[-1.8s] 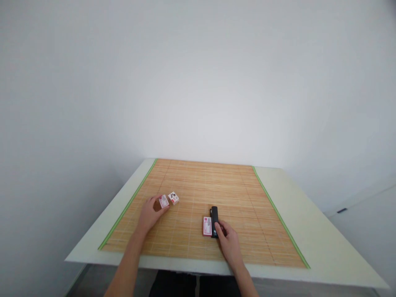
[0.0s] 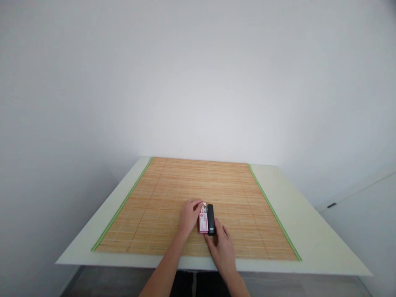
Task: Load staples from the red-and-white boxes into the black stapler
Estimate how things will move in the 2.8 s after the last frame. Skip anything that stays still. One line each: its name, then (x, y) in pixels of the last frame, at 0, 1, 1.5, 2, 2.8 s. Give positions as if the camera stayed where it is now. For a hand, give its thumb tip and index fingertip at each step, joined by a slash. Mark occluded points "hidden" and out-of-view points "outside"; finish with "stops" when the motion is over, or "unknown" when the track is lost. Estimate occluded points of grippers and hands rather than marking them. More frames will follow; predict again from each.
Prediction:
black stapler: (211, 219) (213, 217) (249, 211) stops
red-and-white staple box: (204, 222) (207, 221) (244, 214) stops
small white staple box with black picture: (204, 208) (206, 208) (239, 202) stops
left hand: (201, 203)/(203, 202) (210, 215)/(206, 206) (248, 220)/(243, 201) unknown
right hand: (208, 235)/(214, 219) (213, 234)/(216, 217) (249, 226)/(248, 214) (252, 226)/(252, 213) (253, 227)/(253, 213)

